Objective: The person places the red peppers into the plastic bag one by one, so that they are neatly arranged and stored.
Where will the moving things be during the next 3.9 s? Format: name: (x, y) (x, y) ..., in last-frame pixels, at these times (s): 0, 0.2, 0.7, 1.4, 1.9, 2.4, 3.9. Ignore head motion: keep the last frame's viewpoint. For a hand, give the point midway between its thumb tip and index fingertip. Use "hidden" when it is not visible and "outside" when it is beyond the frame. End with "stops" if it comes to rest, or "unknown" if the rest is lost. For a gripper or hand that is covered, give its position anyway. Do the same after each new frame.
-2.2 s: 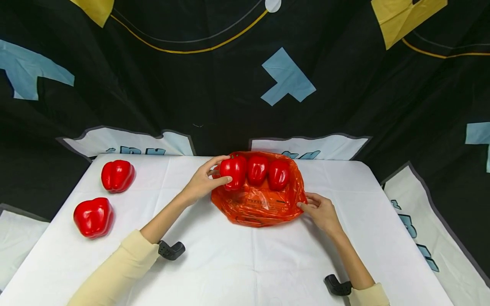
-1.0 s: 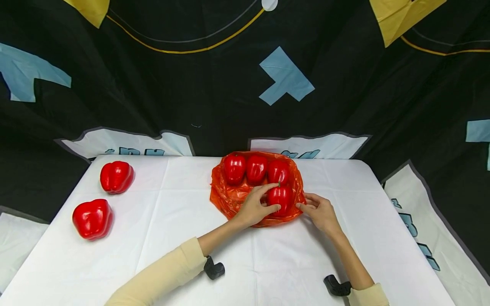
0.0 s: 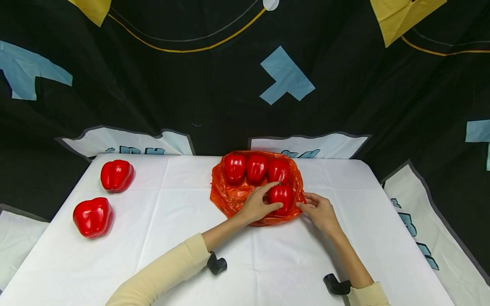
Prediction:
left hand: (274, 193) (274, 192) (265, 189) (221, 184) (169, 182) (121, 188) (81, 204)

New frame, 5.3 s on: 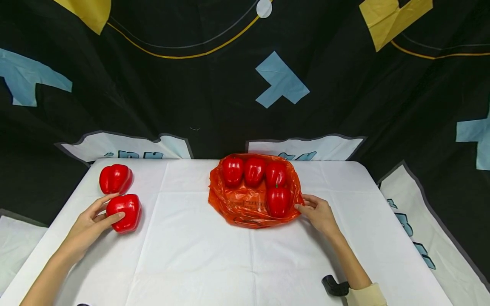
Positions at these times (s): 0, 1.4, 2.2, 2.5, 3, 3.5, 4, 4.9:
red bell pepper: (123, 212) (216, 193) (248, 193) (254, 197) stops
left hand: (117, 203) (209, 184) (242, 184) (248, 188) (249, 191) (249, 190) (249, 189) (216, 178)

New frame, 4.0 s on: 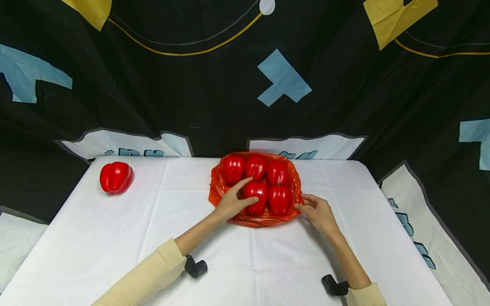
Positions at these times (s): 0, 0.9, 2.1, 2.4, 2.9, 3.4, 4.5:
left hand: (250, 188) (217, 177) (114, 156) (105, 158) (103, 161) (104, 167) (118, 169)

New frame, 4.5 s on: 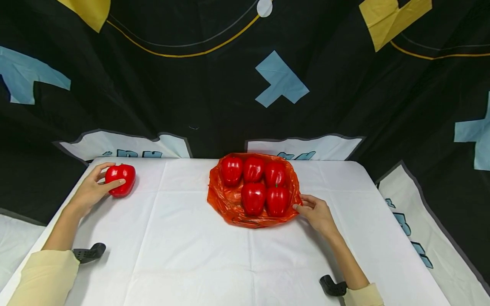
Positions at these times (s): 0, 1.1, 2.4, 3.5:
red bell pepper: (120, 180) (194, 184) (229, 193) (229, 195)
left hand: (116, 170) (187, 177) (224, 186) (225, 188)

